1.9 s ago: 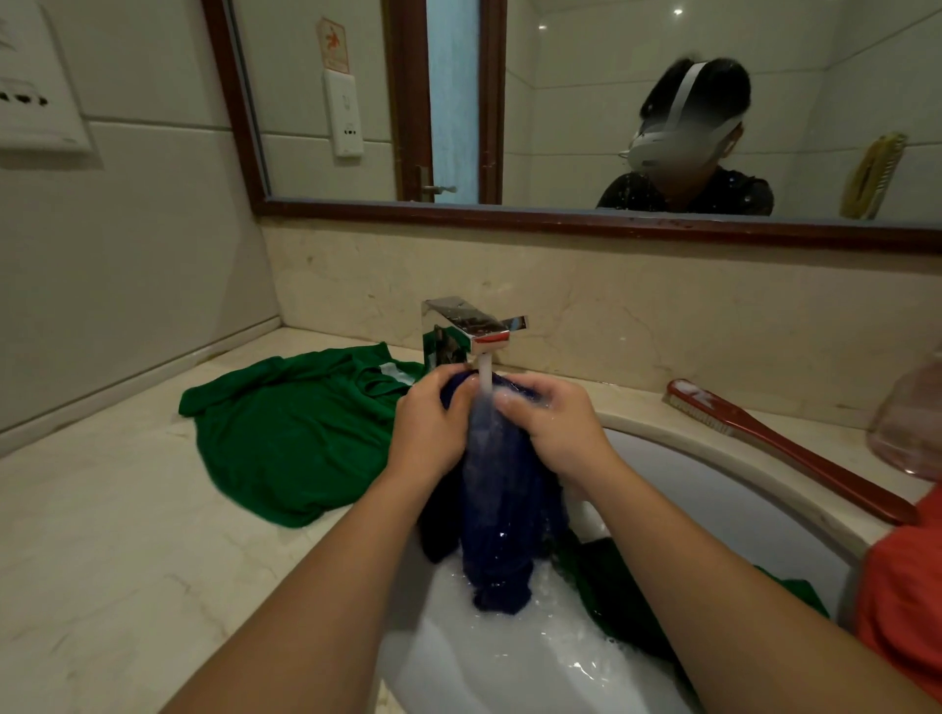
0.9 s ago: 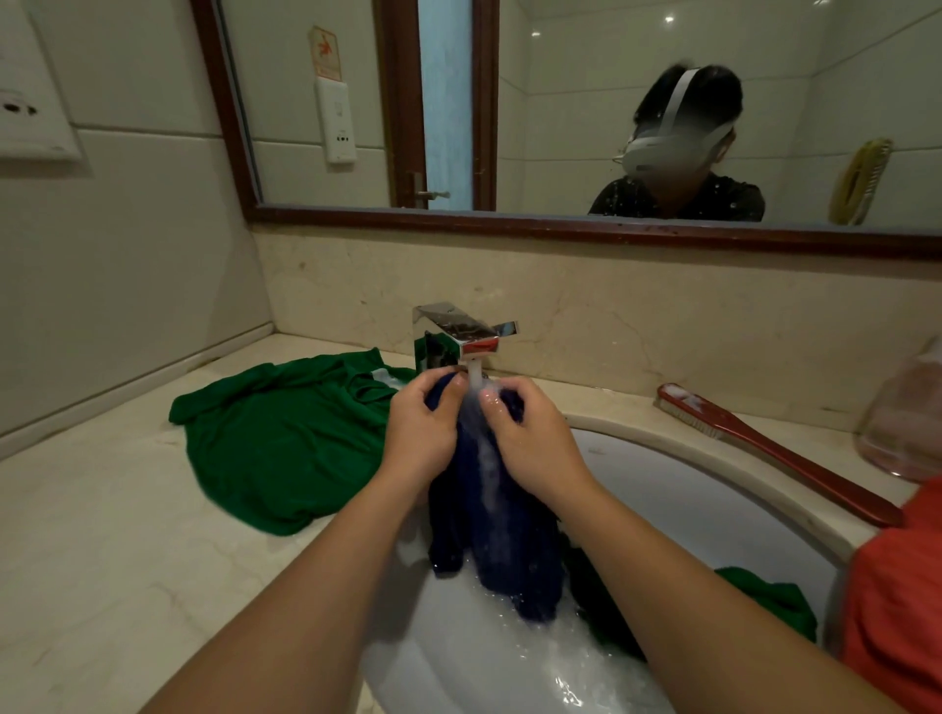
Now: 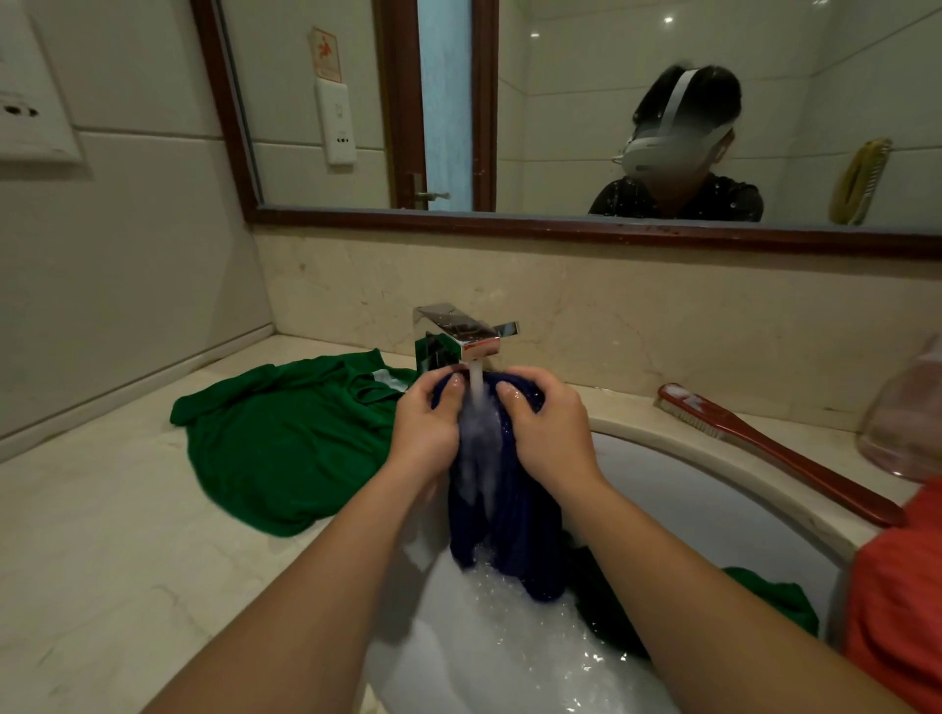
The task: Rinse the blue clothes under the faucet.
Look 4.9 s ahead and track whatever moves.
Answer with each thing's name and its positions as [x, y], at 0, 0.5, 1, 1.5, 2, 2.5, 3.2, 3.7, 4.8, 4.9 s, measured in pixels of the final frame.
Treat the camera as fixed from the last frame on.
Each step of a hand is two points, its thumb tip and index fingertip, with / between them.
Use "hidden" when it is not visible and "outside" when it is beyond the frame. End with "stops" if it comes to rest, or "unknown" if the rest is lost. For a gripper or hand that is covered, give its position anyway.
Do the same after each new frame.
dark blue garment: [503, 493] [503, 491] [481, 492] [485, 490] [493, 484] [489, 496] [491, 501] [476, 495] [505, 492] [499, 490]
left hand: [457, 378]/[465, 369] [465, 384]/[469, 373] [439, 364]/[443, 365] [448, 367]/[451, 372] [446, 359]/[449, 361] [455, 376]/[460, 382] [457, 379]/[459, 385] [439, 363]/[445, 376] [461, 375]/[472, 385] [441, 360]/[451, 369]
right hand: [509, 385]/[503, 372] [503, 391]/[506, 376] [483, 398]/[481, 396] [476, 399]/[485, 383] [485, 388]/[487, 384] [494, 394]/[497, 391] [491, 401]/[494, 400] [472, 393]/[473, 397] [505, 385]/[507, 376] [487, 390]/[489, 384]

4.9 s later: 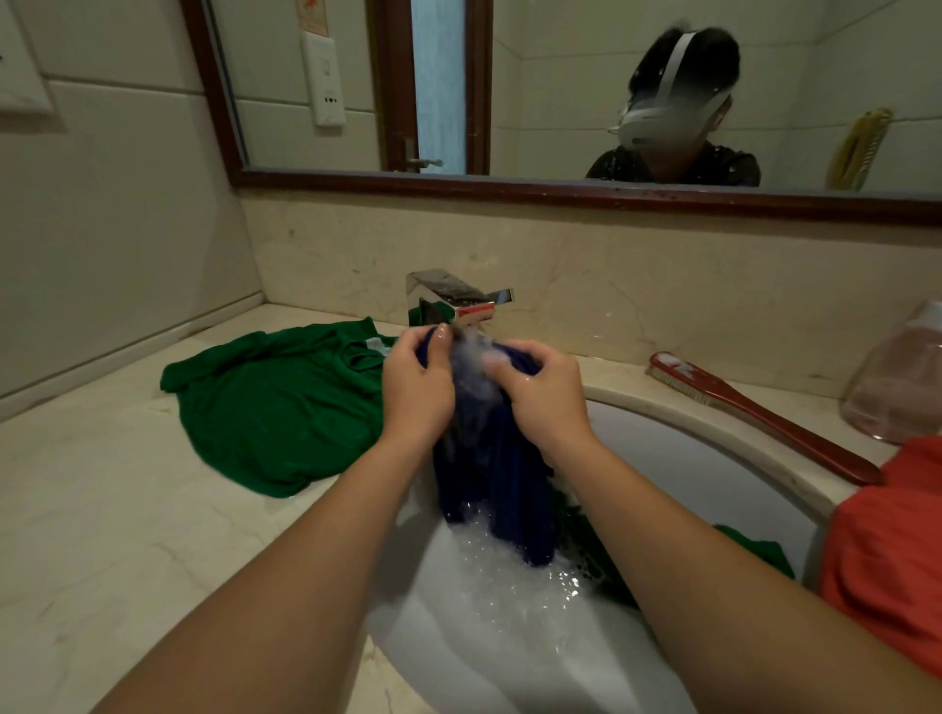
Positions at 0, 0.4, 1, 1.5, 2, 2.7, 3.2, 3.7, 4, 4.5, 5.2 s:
dark blue garment: [493, 453] [479, 462] [472, 458] [483, 459] [492, 461] [487, 463] [490, 462] [489, 458] [489, 459] [474, 452] [492, 456]
left hand: [435, 326]/[445, 336] [443, 342]/[452, 352] [431, 331]/[441, 341] [427, 322]/[436, 341] [457, 341]/[464, 350] [435, 349]/[449, 356] [446, 362]/[459, 335] [459, 353]/[465, 339] [452, 346]/[460, 339] [411, 320]/[414, 314] [494, 359]/[473, 360]
right hand: [481, 356]/[483, 350] [483, 357]/[482, 357] [472, 357]/[471, 360] [467, 361]/[467, 363] [484, 362]/[486, 349] [466, 364]/[474, 351] [485, 358]/[485, 343] [491, 361]/[488, 340] [490, 360]/[486, 340] [458, 360]/[461, 363] [515, 331]/[499, 353]

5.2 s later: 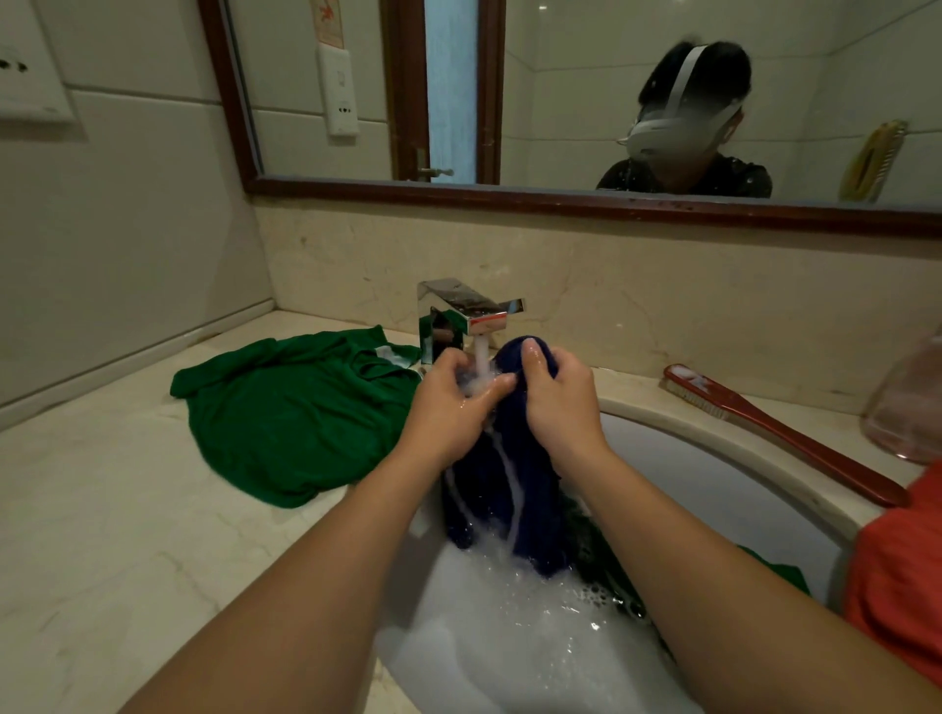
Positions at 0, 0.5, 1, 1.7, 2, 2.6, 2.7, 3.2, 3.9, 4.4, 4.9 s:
dark blue garment: [503, 468] [487, 476] [496, 477] [497, 475] [489, 474] [470, 472] [469, 470] [497, 468] [519, 463] [499, 472] [501, 474]
left hand: [506, 370]/[486, 370] [454, 339]/[463, 358] [463, 352]/[475, 377] [458, 346]/[464, 358] [452, 339]/[460, 354] [424, 327]/[432, 338] [424, 326]/[434, 336] [468, 353]/[478, 368] [492, 346]/[505, 367] [437, 342]/[458, 375] [470, 360]/[477, 359]
right hand: [528, 342]/[512, 363] [477, 372]/[487, 361] [501, 354]/[484, 371] [494, 356]/[478, 372] [485, 355]/[472, 374] [469, 368]/[458, 393] [468, 369]/[458, 394] [535, 341]/[511, 375] [534, 349]/[521, 361] [469, 371]/[473, 370] [511, 355]/[495, 366]

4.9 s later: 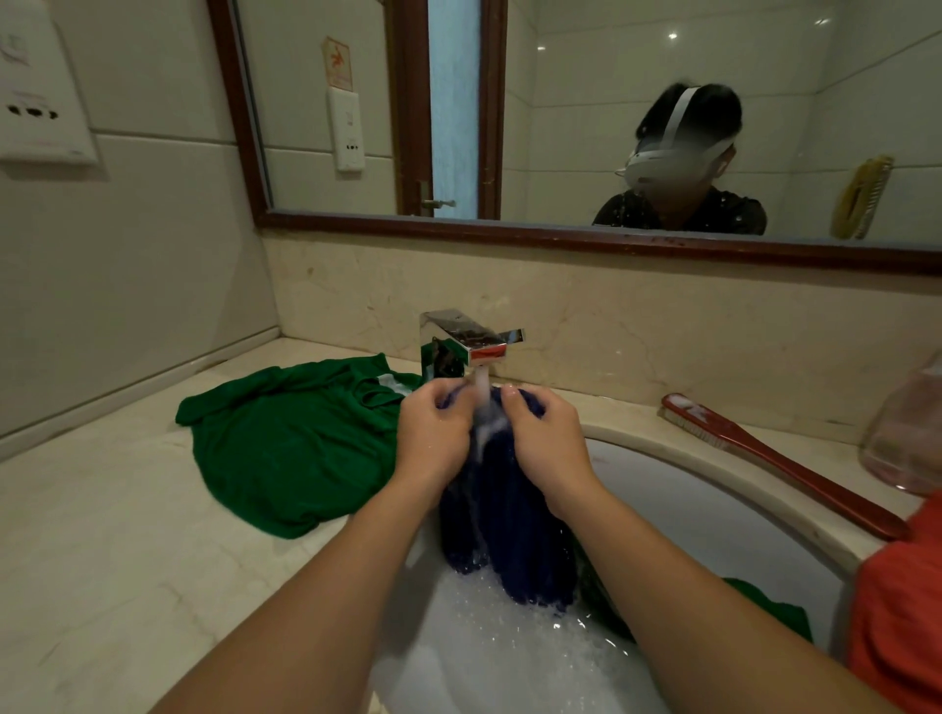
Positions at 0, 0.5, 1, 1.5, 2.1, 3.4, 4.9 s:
dark blue garment: [500, 504] [496, 509] [509, 505] [486, 502] [492, 503] [475, 500] [505, 495]
left hand: [470, 389]/[477, 388] [468, 385]/[473, 387] [478, 393]/[483, 397] [458, 372]/[464, 377] [462, 374]/[467, 376] [455, 369]/[447, 374] [472, 390]/[474, 391]
right hand: [510, 384]/[495, 395] [495, 393]/[488, 422] [515, 382]/[499, 398] [486, 395]/[488, 404] [503, 382]/[488, 401] [485, 388]/[471, 401] [516, 379]/[500, 387]

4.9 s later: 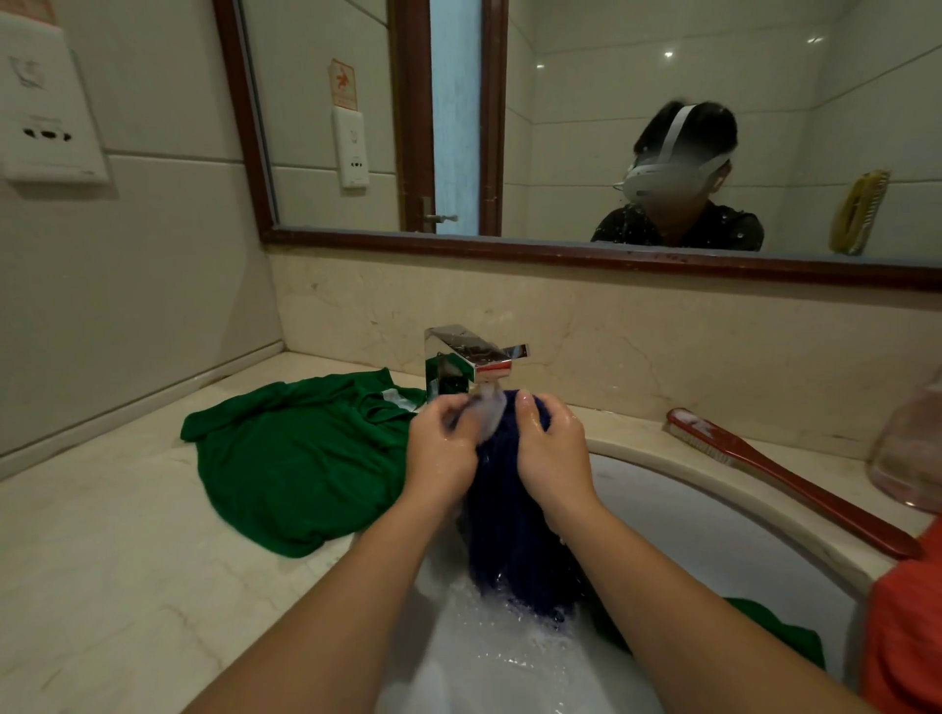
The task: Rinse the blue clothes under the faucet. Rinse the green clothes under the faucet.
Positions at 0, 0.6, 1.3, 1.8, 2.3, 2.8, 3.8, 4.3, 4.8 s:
dark blue garment: [511, 512] [501, 518] [497, 533] [483, 501] [362, 393] [328, 470] [318, 444] stops
dark green wet garment: [768, 626] [768, 626] [768, 626] [768, 626] [768, 626] [740, 609] [689, 579] [656, 452] [538, 453]
left hand: [476, 406]/[478, 406] [485, 407]/[477, 404] [479, 420]/[479, 416] [460, 380]/[459, 382] [299, 189]/[298, 198] [358, 313]/[354, 321] [660, 573]/[633, 570] [656, 477]/[628, 504] [522, 412]/[504, 470]
right hand: [521, 395]/[504, 402] [516, 403]/[499, 405] [506, 421]/[493, 433] [512, 403]/[500, 403] [351, 185]/[349, 211] [399, 292]/[402, 299] [708, 624]/[706, 630] [650, 437]/[641, 451] [559, 402]/[558, 422]

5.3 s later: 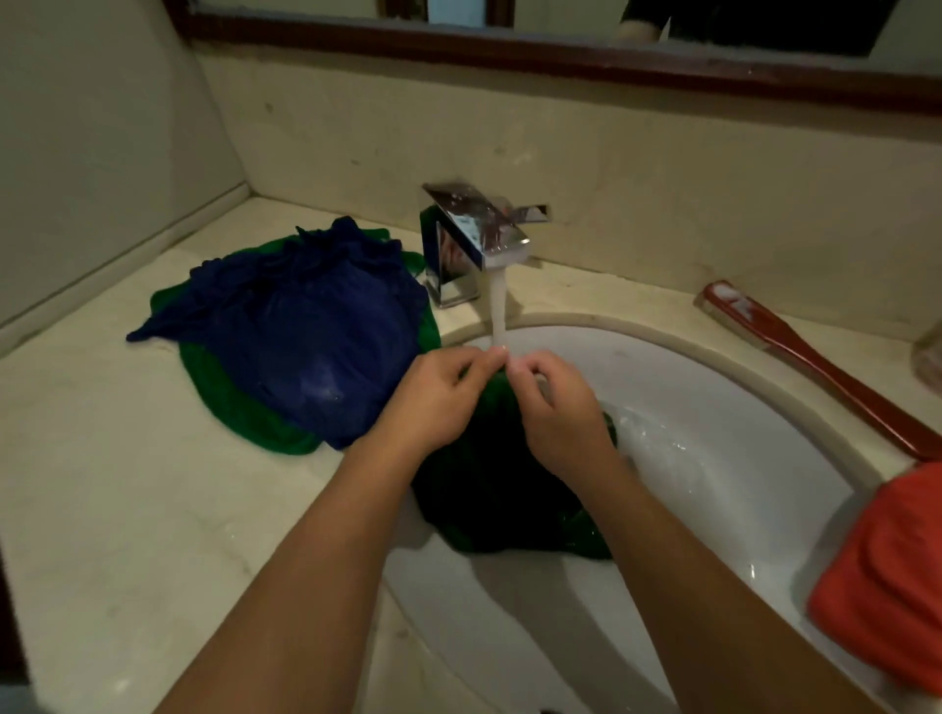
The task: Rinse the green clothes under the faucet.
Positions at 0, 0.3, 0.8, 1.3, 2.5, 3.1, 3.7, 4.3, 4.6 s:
dark green wet garment: [503, 478] [521, 491] [516, 499] [511, 474] [518, 470] [509, 468] [510, 468] [522, 467] [514, 470]
left hand: [501, 352]/[486, 394] [507, 374]/[504, 384] [497, 327]/[506, 345] [501, 303]/[509, 336] [480, 285]/[491, 318] [448, 273]/[466, 303] [477, 286]/[486, 330] [445, 274]/[473, 314] [461, 281]/[480, 332]
right hand: [513, 359]/[502, 384] [560, 342]/[551, 354] [517, 341]/[514, 355] [538, 297]/[518, 313] [529, 304]/[514, 325] [493, 315]/[495, 351] [539, 301]/[528, 329] [521, 299]/[507, 321] [526, 301]/[509, 313]

